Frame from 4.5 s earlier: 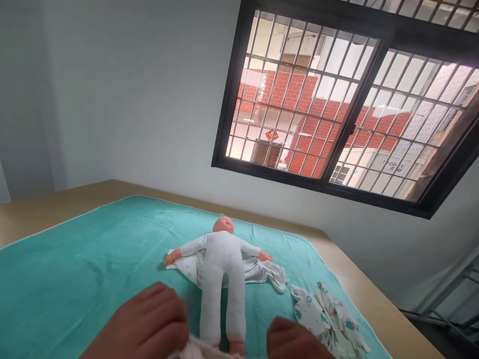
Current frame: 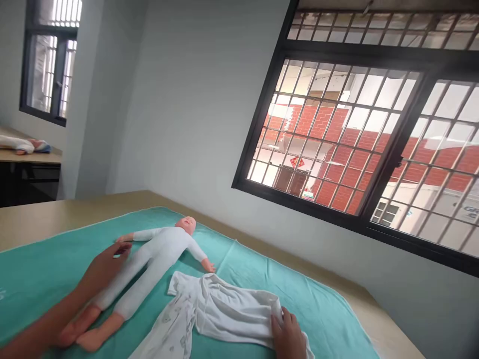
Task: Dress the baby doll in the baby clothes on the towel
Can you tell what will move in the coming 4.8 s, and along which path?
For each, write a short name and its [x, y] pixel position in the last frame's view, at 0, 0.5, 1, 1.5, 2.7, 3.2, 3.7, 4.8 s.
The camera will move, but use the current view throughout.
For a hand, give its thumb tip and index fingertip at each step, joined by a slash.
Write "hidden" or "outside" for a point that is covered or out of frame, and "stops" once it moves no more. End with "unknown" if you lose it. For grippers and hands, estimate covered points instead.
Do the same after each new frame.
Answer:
plain white baby top: [234, 311] [232, 309] [231, 311] [251, 323] hidden hidden hidden hidden
white baby pants with gray print: [171, 331] [182, 330] [192, 329] [198, 346] hidden hidden hidden hidden
right hand: [272, 315]/[275, 312] [273, 307]/[266, 302] [265, 318]/[259, 307] [270, 316]/[265, 305] [289, 316]/[287, 311] [267, 326]/[260, 327] outside outside

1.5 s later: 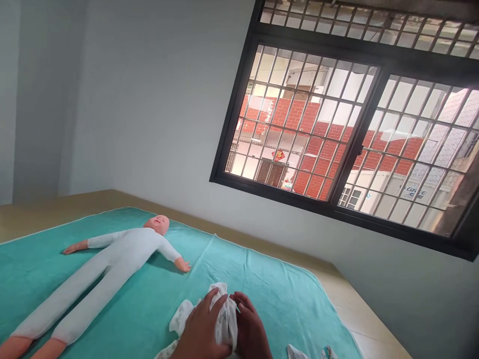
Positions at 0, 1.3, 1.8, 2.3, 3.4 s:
teal-patterned baby shirt: hidden hidden outside outside [299, 345]
right hand: [241, 306]/[238, 297] [263, 302]/[262, 297] [235, 319]/[228, 322] outside outside

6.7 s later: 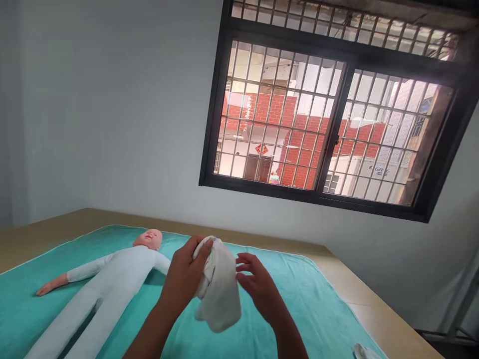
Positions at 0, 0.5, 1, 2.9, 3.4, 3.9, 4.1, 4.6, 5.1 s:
teal-patterned baby shirt: [219, 284] [236, 289] [243, 281] hidden hidden [255, 325] [249, 317] [223, 354] outside
left hand: [214, 239]/[217, 245] [206, 235]/[210, 235] [183, 227]/[187, 221] unknown
right hand: [239, 273]/[237, 258] [263, 282]/[256, 273] [276, 276]/[274, 276] unknown

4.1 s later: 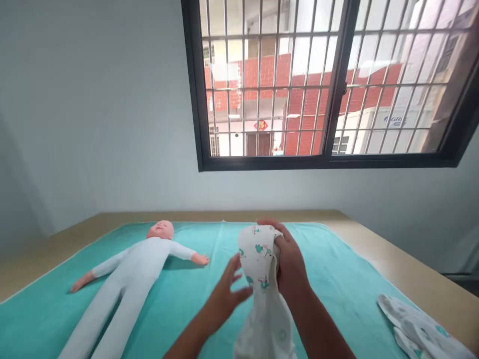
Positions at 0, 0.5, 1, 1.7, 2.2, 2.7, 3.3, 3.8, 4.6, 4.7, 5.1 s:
teal-patterned baby shirt: [263, 289] [245, 322] [247, 349] [258, 330] [257, 299] [248, 307] [245, 341] [244, 341] [240, 312] stops
left hand: [255, 289]/[248, 256] [227, 276]/[234, 278] [248, 315]/[257, 298] [233, 311]/[231, 312] [205, 276]/[202, 279] [205, 273]/[206, 282] [233, 293]/[230, 269] [224, 283]/[223, 267] [216, 263]/[216, 256] [218, 271]/[217, 265] [230, 294]/[216, 302]
right hand: [270, 233]/[264, 222] [276, 283]/[272, 271] [265, 297]/[263, 277] [308, 272]/[305, 277] [307, 272]/[302, 273] [308, 272]/[286, 273] [271, 291]/[269, 266] [275, 287]/[275, 297] [275, 260]/[275, 252] [272, 268]/[271, 265] [265, 290]/[272, 300]

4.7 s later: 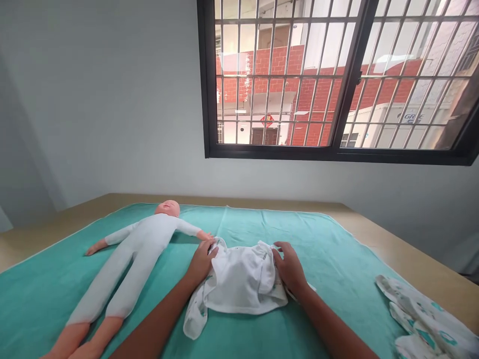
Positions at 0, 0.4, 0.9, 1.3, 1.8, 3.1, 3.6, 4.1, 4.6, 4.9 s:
left hand: [223, 243]/[222, 239] [234, 262]/[221, 269] [241, 297]/[236, 305] [219, 251]/[215, 258] [218, 241]/[219, 246] [200, 254]/[212, 239] [222, 238]/[225, 236] [227, 231]/[228, 232] [226, 236]/[228, 233] [226, 228]/[228, 227]
right hand: [275, 243]/[274, 242] [267, 263]/[274, 271] [266, 255]/[265, 260] [278, 250]/[278, 250] [288, 245]/[283, 247] [300, 254]/[289, 247] [275, 253]/[270, 248] [276, 247]/[274, 248] [259, 241]/[260, 242] [262, 231]/[261, 233]

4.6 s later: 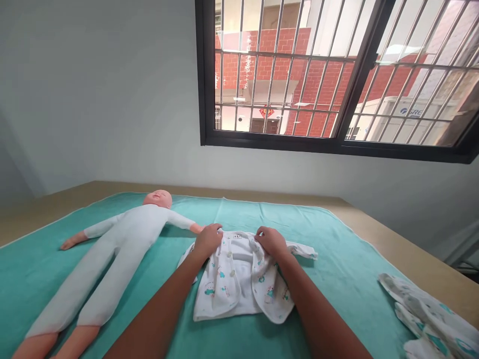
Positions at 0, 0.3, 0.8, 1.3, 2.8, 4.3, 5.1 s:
teal-patterned baby shirt: [241, 274] [241, 271] [242, 269] [242, 269] [237, 262] [233, 269] [247, 265]
left hand: [222, 231]/[224, 228] [222, 222]/[224, 221] [226, 230]/[229, 224] [244, 278]/[235, 269] [255, 291]/[247, 292] [214, 254]/[218, 243] [246, 306]/[243, 293]
right hand: [258, 237]/[258, 237] [261, 226]/[260, 228] [260, 227]/[257, 229] [250, 244]/[254, 245] [244, 235]/[248, 242] [241, 242]/[238, 239] [304, 246]/[310, 254]

